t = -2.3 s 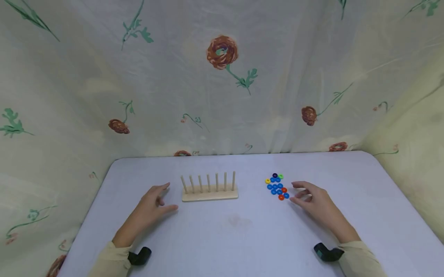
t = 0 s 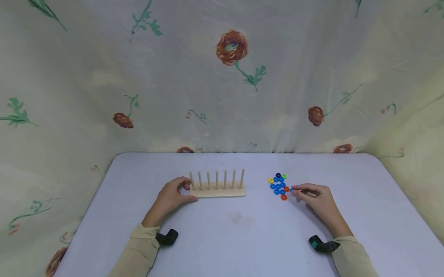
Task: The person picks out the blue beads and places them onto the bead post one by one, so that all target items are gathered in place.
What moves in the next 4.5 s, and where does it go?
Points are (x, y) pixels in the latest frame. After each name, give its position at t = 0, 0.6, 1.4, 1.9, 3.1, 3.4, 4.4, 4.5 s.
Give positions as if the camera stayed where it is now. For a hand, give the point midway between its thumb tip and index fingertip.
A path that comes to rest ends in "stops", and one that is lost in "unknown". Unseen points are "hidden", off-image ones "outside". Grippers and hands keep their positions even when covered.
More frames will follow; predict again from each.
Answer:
blue bead: (291, 190) (275, 179) (233, 167) (209, 169) (192, 173) (191, 173) (195, 190) (195, 190)
right hand: (292, 186) (276, 178) (237, 166) (214, 168) (197, 171) stops

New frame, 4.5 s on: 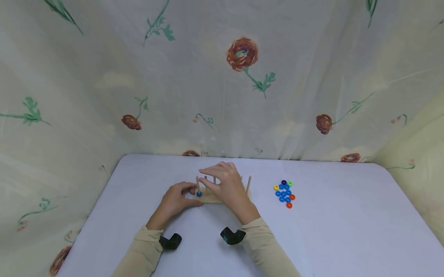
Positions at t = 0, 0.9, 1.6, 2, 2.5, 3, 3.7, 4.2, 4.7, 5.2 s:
right hand: (206, 173) (256, 172) (288, 184) (292, 195) (288, 196) (288, 197) (288, 196) stops

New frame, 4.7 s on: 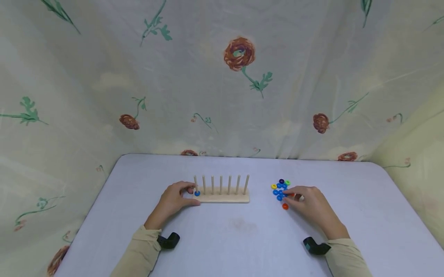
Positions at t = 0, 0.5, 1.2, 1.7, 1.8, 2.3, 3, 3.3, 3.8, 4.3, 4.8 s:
blue bead: (284, 195) (282, 195) (273, 186) (259, 179) (256, 178) (240, 172) (210, 175) (202, 175) (195, 176) (197, 191) (197, 191)
right hand: (285, 193) (283, 192) (274, 185) (260, 178) (258, 177) (242, 171) (214, 174) (207, 173) (200, 174) stops

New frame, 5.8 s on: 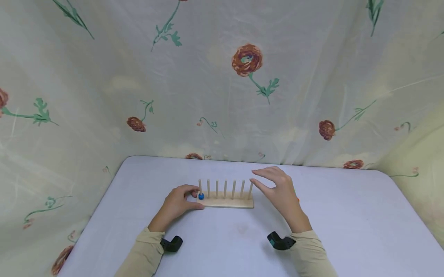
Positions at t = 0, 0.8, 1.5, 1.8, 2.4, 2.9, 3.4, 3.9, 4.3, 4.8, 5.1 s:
blue bead: (284, 204) (284, 204) (282, 203) (281, 203) (277, 196) (271, 190) (259, 181) (239, 176) (222, 176) (203, 176) (201, 176)
right hand: (255, 174) (282, 196) (282, 200) (281, 198) (278, 196) (273, 189) (260, 181) (241, 176) (225, 176) (209, 175) (206, 175)

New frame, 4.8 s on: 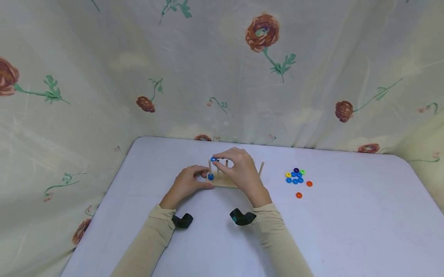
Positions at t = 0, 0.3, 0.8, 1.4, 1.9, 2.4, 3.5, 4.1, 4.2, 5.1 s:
blue bead: (213, 159) (211, 159) (209, 160) (210, 175) stops
right hand: (219, 158) (216, 158) (214, 159) (214, 157) (216, 156) (234, 150) (297, 168) (300, 179) stops

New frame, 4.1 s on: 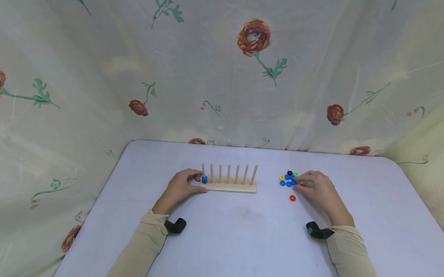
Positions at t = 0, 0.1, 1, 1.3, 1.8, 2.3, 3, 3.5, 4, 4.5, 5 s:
blue bead: (294, 182) (294, 182) (294, 183) (294, 183) (295, 180) (289, 177) (268, 164) (238, 159) (213, 162) (204, 162) (203, 164)
right hand: (294, 181) (294, 182) (294, 182) (294, 182) (295, 180) (291, 177) (269, 164) (241, 159) (218, 161) (209, 161) (208, 162)

